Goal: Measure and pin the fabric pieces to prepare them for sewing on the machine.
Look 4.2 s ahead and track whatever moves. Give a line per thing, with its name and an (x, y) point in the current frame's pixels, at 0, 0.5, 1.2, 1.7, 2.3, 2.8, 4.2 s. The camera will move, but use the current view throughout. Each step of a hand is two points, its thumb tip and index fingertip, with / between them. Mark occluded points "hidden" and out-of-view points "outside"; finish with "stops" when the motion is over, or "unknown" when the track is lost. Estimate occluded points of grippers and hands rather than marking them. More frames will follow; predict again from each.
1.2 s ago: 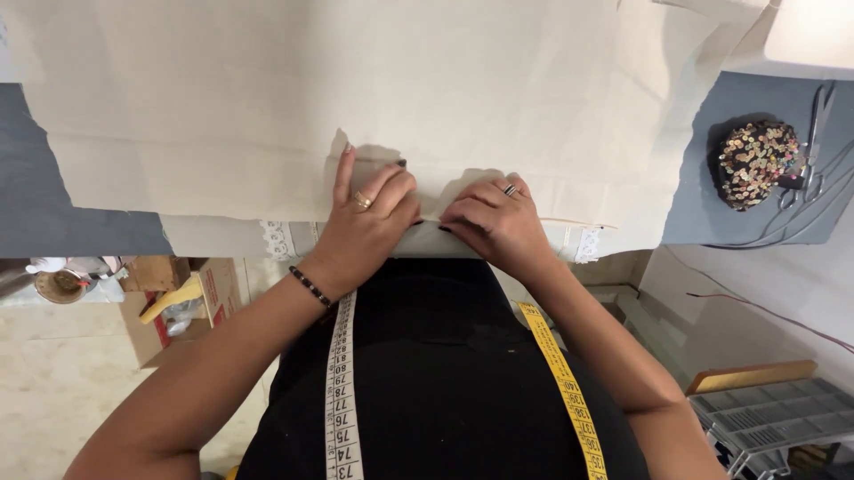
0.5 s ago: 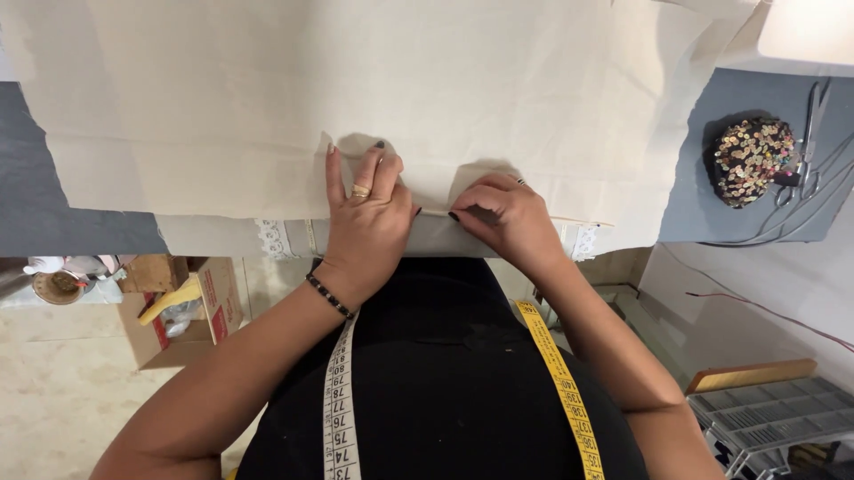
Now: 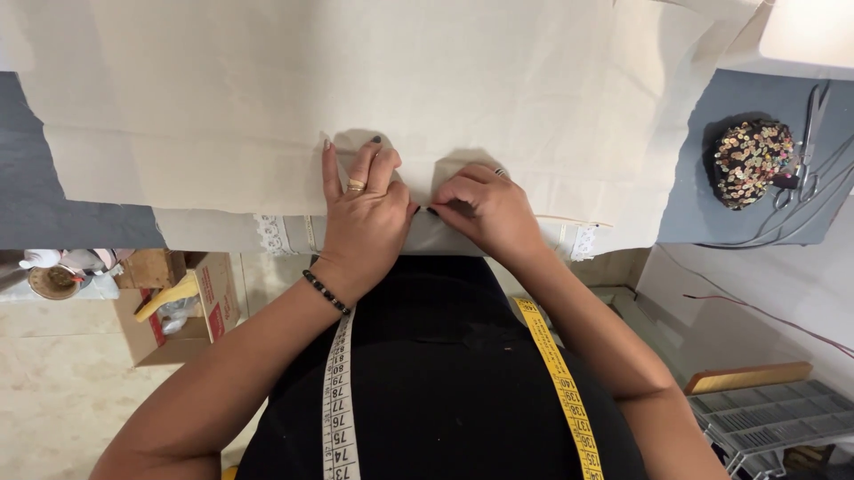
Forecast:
cream fabric panel: (350, 97) (347, 93) (347, 92) (396, 96) (410, 86) (391, 103) (363, 78)
left hand: (413, 204)/(394, 207) (380, 210)/(382, 212) (386, 200)/(370, 207) (375, 204)/(359, 191) (370, 229)/(387, 211) (388, 259)/(400, 235) (409, 243)/(403, 208)
right hand: (437, 208)/(440, 201) (423, 203)/(415, 209) (424, 205)/(413, 210) (421, 212)/(403, 217) (439, 212)/(400, 206) (439, 230)/(403, 221) (471, 219)/(470, 209)

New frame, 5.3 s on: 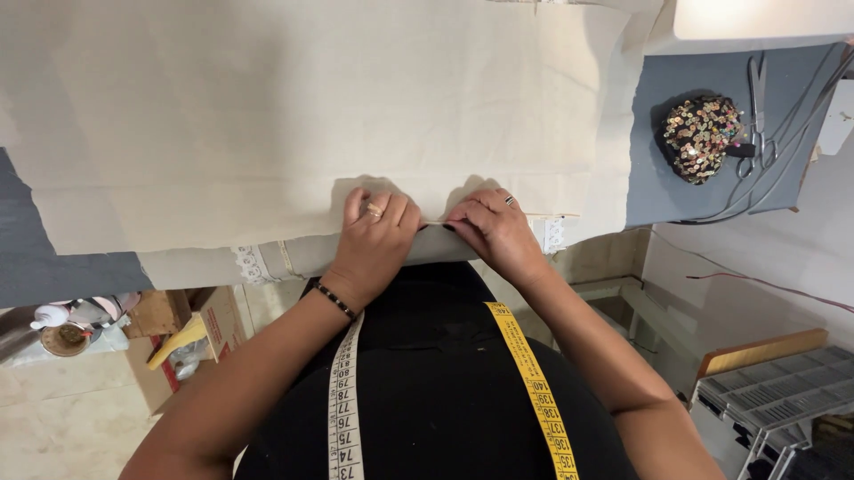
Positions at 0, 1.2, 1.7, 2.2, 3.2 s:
sewing pin: hidden hidden hidden (725, 130) (436, 218)
left hand: (422, 210)/(406, 215) (420, 219)/(404, 217) (414, 218)/(402, 218) (417, 219)/(406, 218) (406, 225)/(395, 221)
right hand: (449, 221)/(452, 216) (437, 220)/(441, 214) (771, 162)/(777, 143) (729, 138)/(729, 135) (446, 212)/(444, 214)

